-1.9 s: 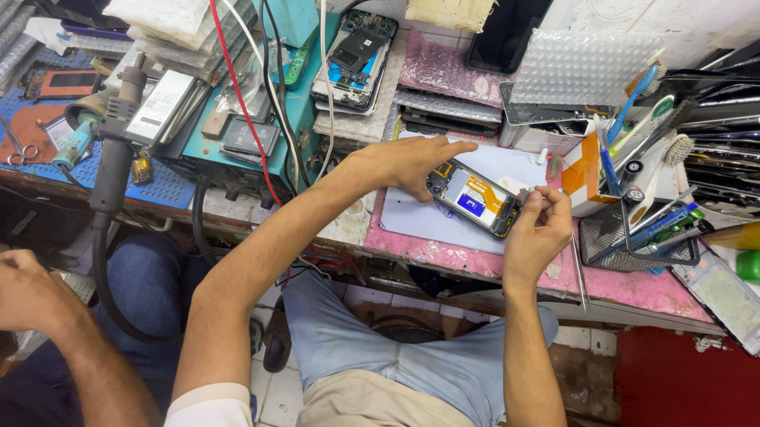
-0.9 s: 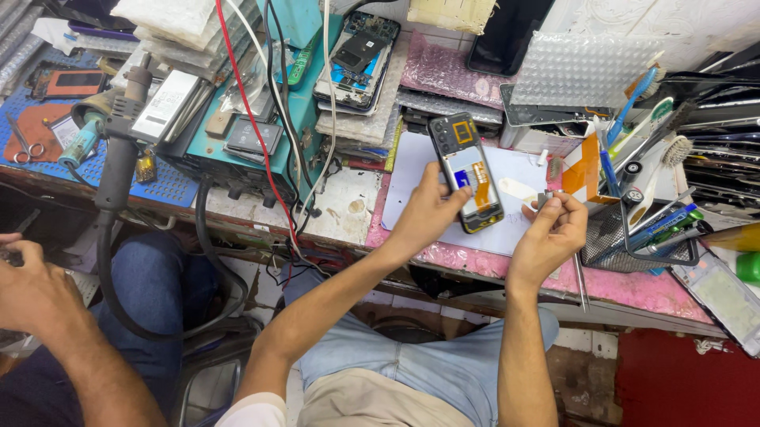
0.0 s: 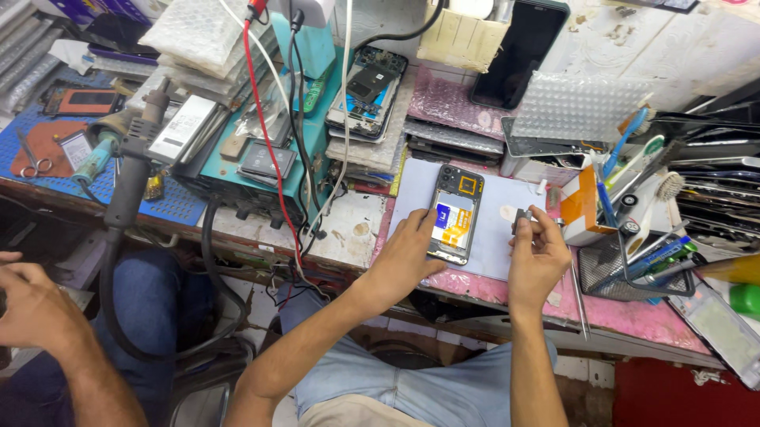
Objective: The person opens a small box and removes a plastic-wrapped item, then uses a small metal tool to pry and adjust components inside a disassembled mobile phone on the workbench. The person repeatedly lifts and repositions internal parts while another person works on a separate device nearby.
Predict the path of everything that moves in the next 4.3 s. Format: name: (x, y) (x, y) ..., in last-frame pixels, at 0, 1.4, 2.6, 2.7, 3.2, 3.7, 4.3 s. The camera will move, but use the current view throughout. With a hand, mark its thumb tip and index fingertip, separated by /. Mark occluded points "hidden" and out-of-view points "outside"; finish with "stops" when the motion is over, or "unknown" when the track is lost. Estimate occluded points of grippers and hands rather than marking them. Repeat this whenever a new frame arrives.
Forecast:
small metal pry blade: (521, 217) (435, 196) (437, 187) stops
left hand: (443, 266)/(435, 207) (438, 260)/(413, 177) stops
right hand: (521, 220)/(529, 206) (440, 193)/(439, 187) (441, 188)/(441, 183) stops

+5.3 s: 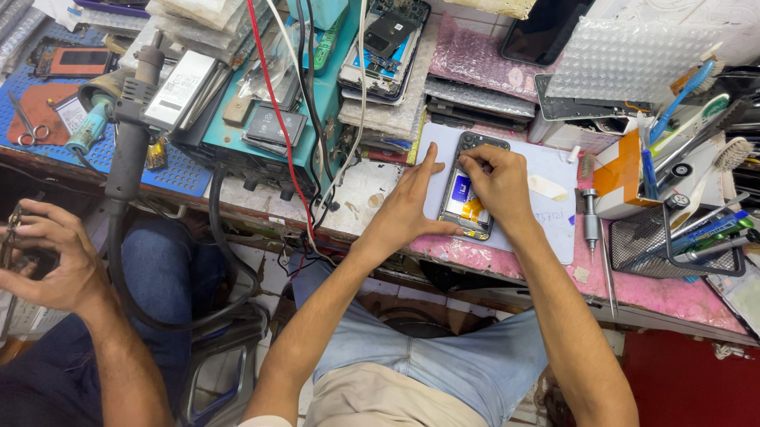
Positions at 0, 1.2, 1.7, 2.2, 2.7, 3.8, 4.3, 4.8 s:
small metal pry blade: (460, 158) (459, 160) (461, 163) (460, 163) (491, 137) (458, 159) stops
right hand: (465, 160)/(463, 155) (463, 162)/(464, 157) (465, 158)/(464, 156) (464, 162)/(464, 162) (490, 146)/(491, 132) (464, 162)/(460, 156) stops

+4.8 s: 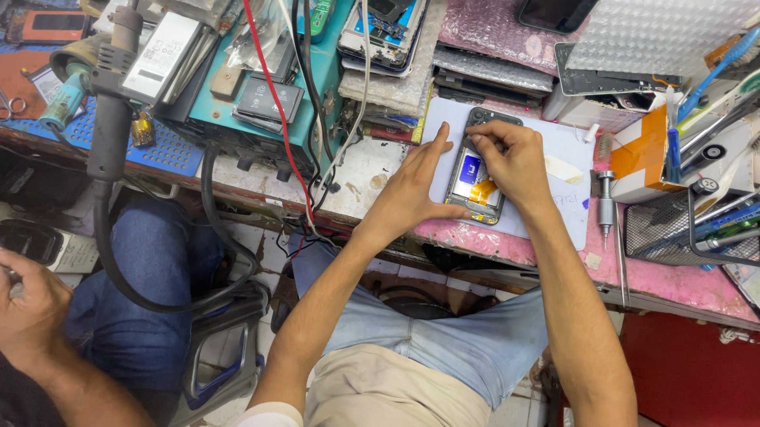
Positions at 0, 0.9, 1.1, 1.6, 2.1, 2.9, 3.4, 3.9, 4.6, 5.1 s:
left hand: (466, 219)/(444, 123) (466, 220)/(443, 124) (465, 219)/(443, 124) (465, 150)/(455, 145) (455, 150)/(452, 144) (450, 169)/(441, 140) (465, 221)/(452, 125) stops

